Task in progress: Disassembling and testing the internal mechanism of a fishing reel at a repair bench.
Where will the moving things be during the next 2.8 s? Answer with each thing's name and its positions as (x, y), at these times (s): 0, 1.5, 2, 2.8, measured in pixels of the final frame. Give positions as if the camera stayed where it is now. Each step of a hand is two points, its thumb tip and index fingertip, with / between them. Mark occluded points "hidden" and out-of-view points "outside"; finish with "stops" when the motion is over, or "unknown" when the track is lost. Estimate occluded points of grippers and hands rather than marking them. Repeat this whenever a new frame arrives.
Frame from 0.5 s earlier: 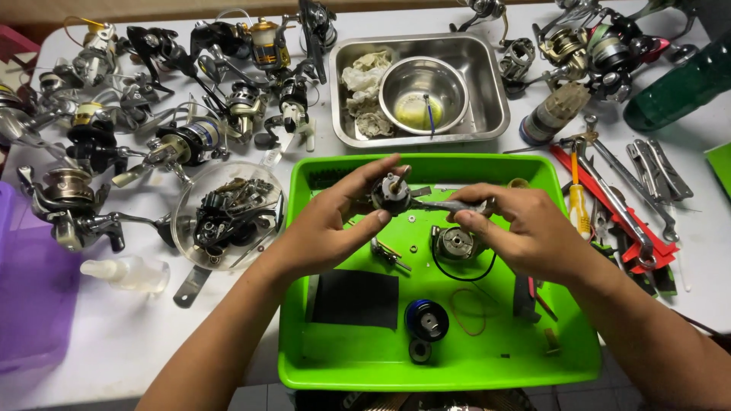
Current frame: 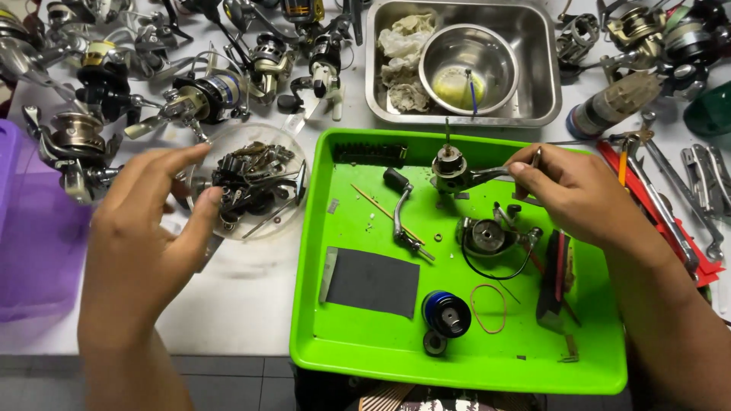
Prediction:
clear round plastic container of reel parts: (249, 182) (351, 160) (454, 150) (428, 186)
left hand: (219, 194)/(210, 152) (310, 237)/(326, 238) (385, 200)/(407, 212) (379, 202)/(363, 111)
right hand: (514, 168)/(508, 177) (501, 169)/(499, 152) (538, 136)/(531, 84) (488, 148)/(466, 113)

